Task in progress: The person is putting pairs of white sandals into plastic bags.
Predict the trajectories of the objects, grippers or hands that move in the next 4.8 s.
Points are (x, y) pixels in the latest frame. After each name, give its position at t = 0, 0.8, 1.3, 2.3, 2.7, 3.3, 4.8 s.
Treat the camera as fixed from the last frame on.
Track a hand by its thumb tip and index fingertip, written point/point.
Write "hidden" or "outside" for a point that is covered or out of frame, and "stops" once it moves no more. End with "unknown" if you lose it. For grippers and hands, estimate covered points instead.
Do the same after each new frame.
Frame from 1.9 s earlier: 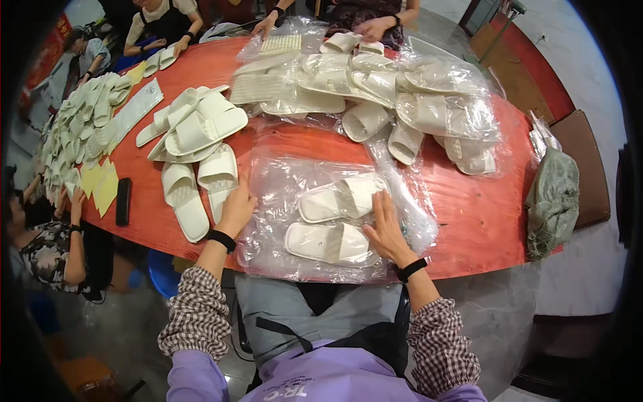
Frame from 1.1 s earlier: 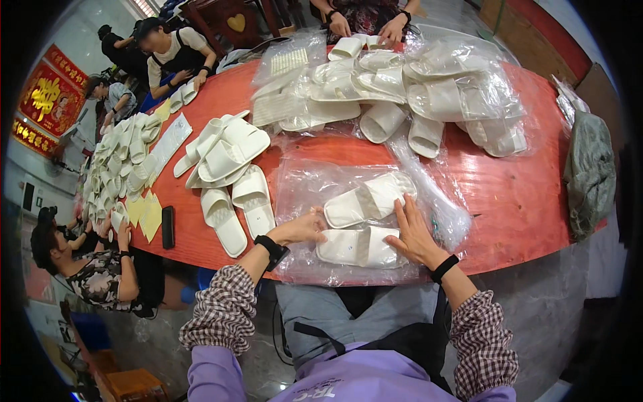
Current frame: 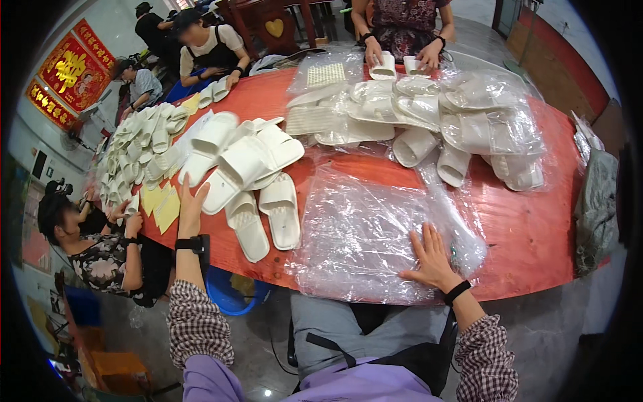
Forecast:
pair of white sandals: (226, 161) (211, 172) stops
pair of white sandals: (316, 113) (316, 113) (316, 113) (402, 128) (474, 208) (408, 233) (395, 240)
clear plastic bag: (320, 113) (320, 113) (320, 113) (410, 116) (477, 200) (395, 239) (378, 243)
left hand: (204, 184)/(188, 172) (367, 240)/(366, 212) (374, 267)/(375, 232) (379, 267)/(377, 231) (378, 265)/(380, 228) (365, 267)/(370, 227) (342, 262)/(333, 257)

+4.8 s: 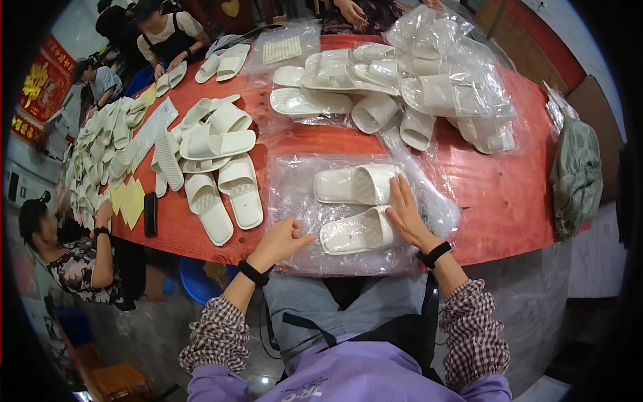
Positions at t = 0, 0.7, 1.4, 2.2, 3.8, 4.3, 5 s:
pair of white sandals: (360, 208) (358, 207) (361, 212) (356, 210) (201, 138) stops
pair of white sandals: (447, 85) (447, 85) (447, 85) (447, 85) (455, 78) (434, 73) (347, 164)
clear plastic bag: (453, 85) (453, 85) (453, 85) (453, 85) (464, 78) (440, 70) (353, 154)
left hand: (306, 237)/(297, 232) (300, 213)/(309, 196) (332, 222)/(336, 206) (325, 218)/(331, 209) (342, 234)/(336, 198) (351, 233)/(343, 198) (329, 206)/(326, 186)
right hand: (386, 211)/(394, 179) (389, 206)/(397, 179) (396, 204)/(402, 179) (392, 208)/(399, 181) (431, 131)/(439, 113) (434, 106)/(455, 80) (473, 162)/(425, 82)

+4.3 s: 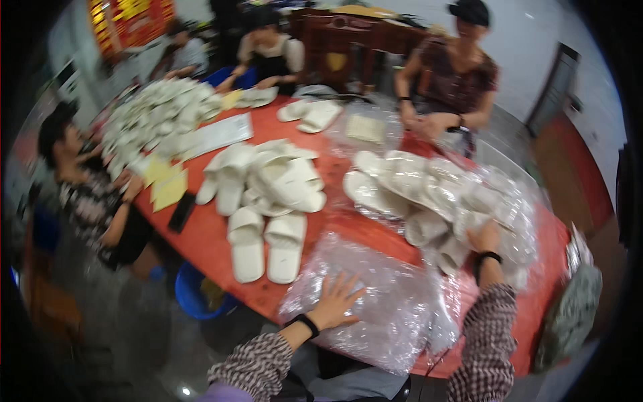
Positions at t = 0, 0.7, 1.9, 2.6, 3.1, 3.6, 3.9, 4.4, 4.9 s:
pair of white sandals: (484, 209) (443, 270) (368, 301) (371, 297) (374, 294) (369, 298) (367, 300) (353, 295) (362, 297)
clear plastic bag: (490, 209) (448, 269) (355, 300) (361, 298) (362, 297) (362, 297) (357, 297) (349, 298) (364, 301)
left hand: (358, 320)/(365, 289) (351, 291)/(355, 273) (299, 285)/(313, 256) (334, 288)/(331, 286) (347, 270)/(346, 271) (340, 298)/(347, 271) (336, 300)/(346, 264) (324, 281)/(333, 270) (333, 281)/(343, 271)
right hand: (471, 233)/(497, 215) (490, 305)/(484, 240) (393, 325)/(410, 297) (398, 321)/(409, 297) unknown

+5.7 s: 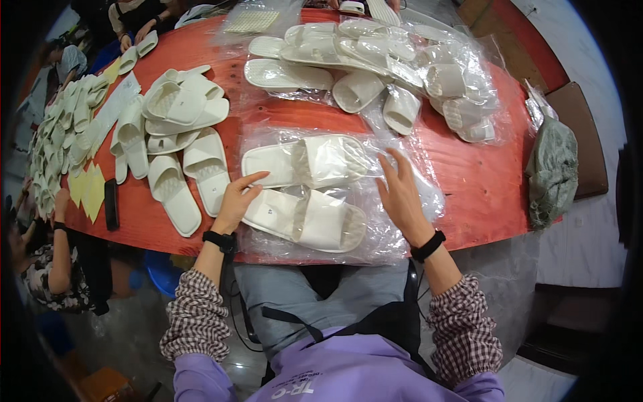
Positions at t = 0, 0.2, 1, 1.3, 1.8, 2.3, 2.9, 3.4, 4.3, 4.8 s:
pair of white sandals: (304, 191) (304, 193) (166, 202) (370, 217) (292, 204) (296, 206) (297, 203) (297, 206) (302, 203) (290, 209)
clear plastic bag: (321, 196) (325, 195) (318, 195) (277, 169) (344, 195) stops
left hand: (261, 189)/(267, 176) (262, 190)/(268, 176) (121, 256)/(110, 233) (286, 264)/(273, 235) (273, 247)/(258, 231) (297, 259)/(271, 240) (301, 263)/(280, 240) (317, 223)/(305, 205) (325, 220)/(311, 201) (351, 274)/(354, 245)
right hand: (377, 186)/(380, 154) (350, 204)/(361, 165) (340, 211)/(352, 166) (346, 197)/(346, 170) (339, 207)/(348, 170) (366, 195)/(364, 170) (445, 223)/(441, 222) (438, 221)/(437, 220) unknown

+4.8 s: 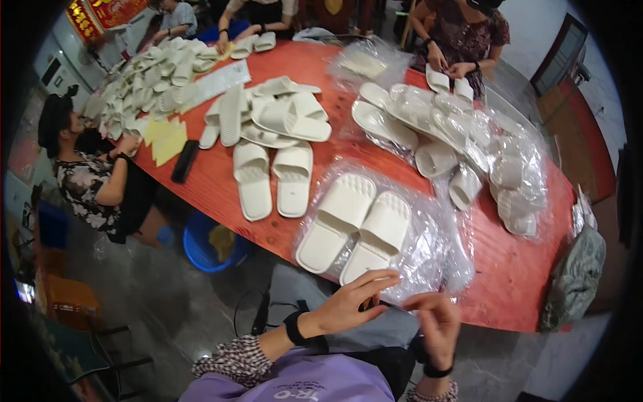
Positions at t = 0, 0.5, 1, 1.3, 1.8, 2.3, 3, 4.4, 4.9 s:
thin plastic string tie: (400, 305) (389, 307) (335, 293) (332, 289) hidden hidden hidden (370, 201) (375, 202)
left hand: (384, 304)/(397, 281) (367, 320)/(372, 313) (320, 302)/(320, 297) (321, 291)/(320, 287) (345, 254)/(338, 251) (350, 247)/(344, 245) (352, 257)/(356, 231) (368, 197)/(372, 195) (367, 200)/(368, 198)
right hand: (430, 311)/(426, 313) (466, 359)/(459, 361) (377, 281)/(384, 259) (362, 276)/(381, 252) (386, 276)/(390, 258) (417, 212)/(415, 213) (357, 191)/(347, 185) (371, 217)/(372, 204) (381, 205)/(381, 202)

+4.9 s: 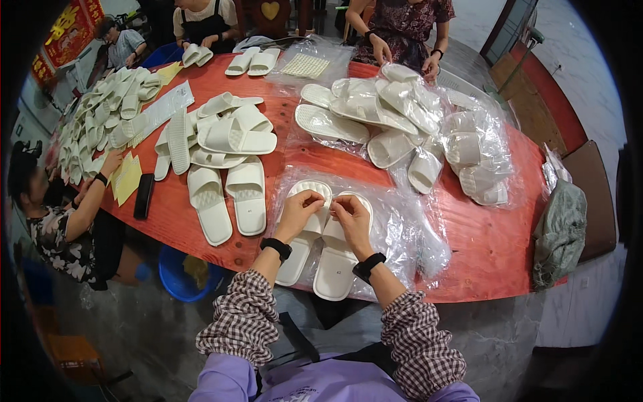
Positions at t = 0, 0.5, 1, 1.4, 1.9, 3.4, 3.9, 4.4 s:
pair of white sandals: (321, 241) (321, 241) (321, 241) (321, 241) (322, 240) (207, 132) stops
pair of white sandals: (474, 144) (474, 144) (474, 144) (474, 144) (474, 144) (471, 146) (465, 149) (353, 244)
clear plastic bag: (482, 144) (482, 144) (482, 144) (482, 144) (482, 144) (476, 146) (466, 144) (353, 246)
left hand: (320, 202)/(321, 200) (322, 205)/(323, 203) (323, 206)/(325, 204) (323, 206)/(324, 205) (313, 192)/(313, 193) (329, 266)/(330, 232) (330, 263)/(332, 227) (318, 261)/(318, 232)
right hand: (335, 204)/(334, 201) (333, 206)/(330, 203) (332, 207)/(334, 206) (330, 208)/(333, 208) (378, 223)/(379, 212) (457, 163)/(470, 165) (479, 175)/(477, 164) (390, 246)/(392, 225)

